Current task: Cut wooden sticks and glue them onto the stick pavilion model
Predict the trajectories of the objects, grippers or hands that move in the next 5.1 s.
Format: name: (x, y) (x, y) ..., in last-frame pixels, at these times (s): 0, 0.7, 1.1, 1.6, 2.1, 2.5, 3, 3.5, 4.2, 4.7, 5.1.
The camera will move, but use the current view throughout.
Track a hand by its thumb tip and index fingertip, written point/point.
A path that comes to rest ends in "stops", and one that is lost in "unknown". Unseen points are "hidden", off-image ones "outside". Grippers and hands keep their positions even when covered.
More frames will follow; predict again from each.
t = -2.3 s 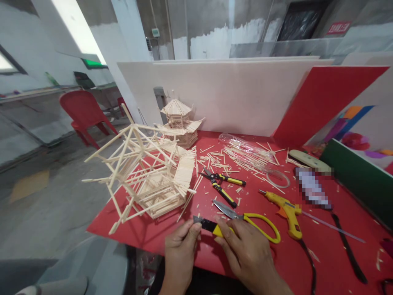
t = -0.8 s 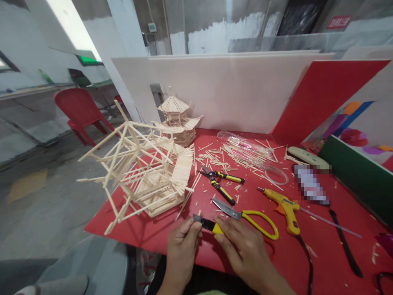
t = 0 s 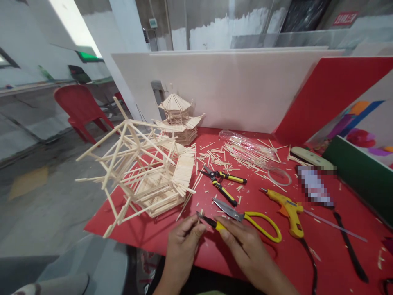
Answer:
yellow and black utility knife: (217, 225) (223, 228) (219, 236) stops
long thin wooden stick: (190, 235) (176, 257) (174, 249) (176, 256) stops
left hand: (205, 224)/(203, 216) (200, 226)/(202, 232) (199, 226)/(201, 230) (198, 230)/(204, 226) (198, 230)/(204, 227) (198, 229)/(204, 227) (198, 230)/(204, 228) (198, 230)/(206, 228) (199, 229)/(206, 229) (198, 227)/(206, 232) (196, 230)/(206, 228)
right hand: (223, 232)/(214, 221) (228, 237)/(220, 226) (226, 240)/(218, 227) (228, 244)/(219, 227) (227, 245)/(220, 227) (228, 245)/(220, 227) (230, 246)/(220, 228) (229, 246)/(220, 228) (229, 246)/(220, 229) (225, 243)/(218, 230) (224, 243)/(218, 232)

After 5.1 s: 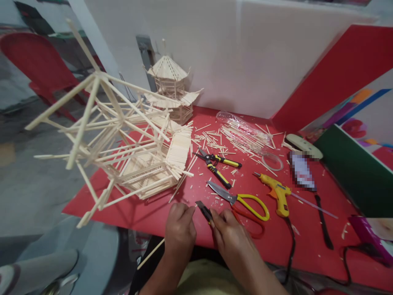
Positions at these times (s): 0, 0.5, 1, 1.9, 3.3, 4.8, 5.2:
yellow and black utility knife: (211, 219) (210, 222) (225, 215) (213, 219) stops
long thin wooden stick: (167, 237) (166, 240) (175, 230) (180, 225) (189, 229) stops
left hand: (189, 212)/(198, 210) (190, 211)/(197, 210) (195, 206)/(196, 202) (200, 206)/(202, 207) (202, 213)/(199, 229) (199, 214)/(195, 230) (202, 213)/(199, 226)
right hand: (215, 223)/(210, 213) (218, 229)/(207, 213) (225, 225)/(221, 203) (217, 226)/(209, 210) (224, 226)/(210, 213) (224, 227)/(210, 214) (219, 228)/(209, 214)

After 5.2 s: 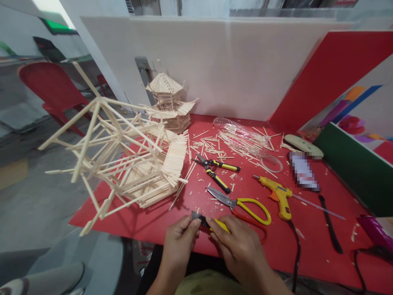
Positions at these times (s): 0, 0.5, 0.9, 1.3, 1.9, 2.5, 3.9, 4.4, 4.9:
yellow and black utility knife: (214, 224) (214, 225) (213, 225) (213, 225) (214, 224) (219, 217) (209, 218) (211, 217) (217, 209)
long thin wooden stick: (189, 235) (191, 235) (193, 234) (191, 235) (190, 235) (170, 240) stops
left hand: (200, 219)/(198, 233) (199, 220)/(197, 235) (201, 220)/(199, 231) (199, 219)/(197, 236) (199, 219)/(195, 238) (194, 216)/(197, 215) (190, 216)/(196, 215) stops
right hand: (218, 233)/(207, 219) (217, 234)/(206, 221) (216, 234)/(207, 220) (220, 233)/(206, 219) (220, 233)/(207, 218) (224, 224)/(216, 212) (217, 225)/(209, 210) (210, 220)/(211, 211) (217, 215)/(218, 206)

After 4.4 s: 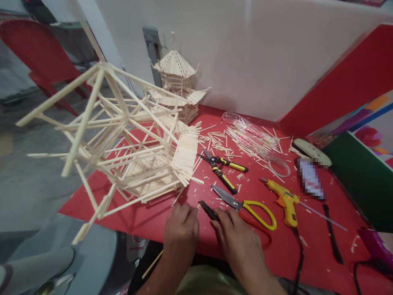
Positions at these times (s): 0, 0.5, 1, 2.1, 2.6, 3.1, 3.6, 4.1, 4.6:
yellow and black utility knife: (216, 217) (223, 210) (216, 215) (214, 217) (223, 212) (230, 222) (209, 223) (242, 207) (228, 219)
long thin wooden stick: (171, 242) (172, 241) (171, 241) (171, 241) (173, 240) (173, 225) (175, 226) (194, 226) (202, 227)
left hand: (193, 214)/(199, 215) (193, 214)/(199, 213) (193, 214)/(199, 215) (193, 212)/(201, 219) (196, 212)/(200, 214) (194, 212)/(198, 216) (185, 215)/(189, 208) (205, 216)/(206, 218) (214, 222)/(206, 208)
right hand: (215, 221)/(216, 211) (224, 216)/(223, 206) (217, 220)/(215, 208) (217, 221)/(212, 209) (225, 218)/(220, 206) (227, 227)/(222, 217) (208, 236)/(206, 232) (241, 218)/(231, 204) (232, 229)/(223, 208)

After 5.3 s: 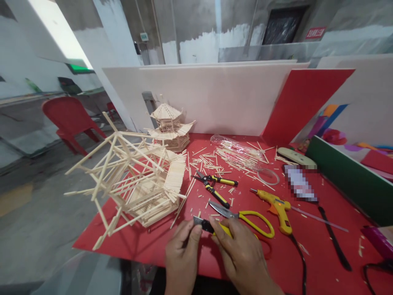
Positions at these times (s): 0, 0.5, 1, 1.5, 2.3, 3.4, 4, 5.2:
yellow and black utility knife: (215, 228) (214, 228) (216, 227) (212, 234) (211, 229) (208, 236) stops
long thin wooden stick: (193, 238) (191, 240) (180, 246) (169, 255) (174, 254) (168, 264) stops
left hand: (200, 228)/(200, 224) (200, 228)/(200, 225) (196, 227)/(199, 224) (191, 228)/(196, 227) (194, 228)/(199, 228) (190, 233)/(195, 231) stops

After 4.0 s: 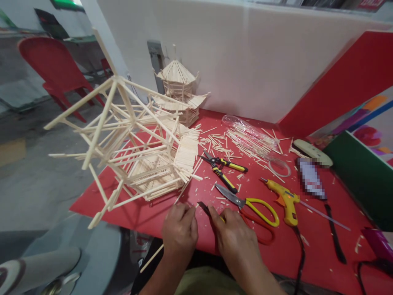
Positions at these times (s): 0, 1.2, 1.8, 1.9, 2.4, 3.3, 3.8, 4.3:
yellow and black utility knife: (210, 215) (212, 214) (211, 214) (211, 214) (211, 215) (232, 222) (229, 217) (228, 216)
long thin wooden stick: (170, 238) (170, 238) (169, 238) (169, 238) (170, 238) (192, 226) (209, 231) hidden
left hand: (192, 214)/(198, 209) (192, 213)/(199, 211) (192, 213)/(200, 212) (192, 213)/(200, 212) (192, 212)/(199, 213) (207, 210)/(203, 203) (224, 222)/(216, 209) unknown
right hand: (222, 224)/(210, 207) (221, 223)/(209, 206) (221, 222)/(210, 207) (222, 222)/(210, 207) (218, 220)/(209, 208) (232, 229)/(222, 210) (232, 228)/(224, 211) (234, 225)/(224, 209)

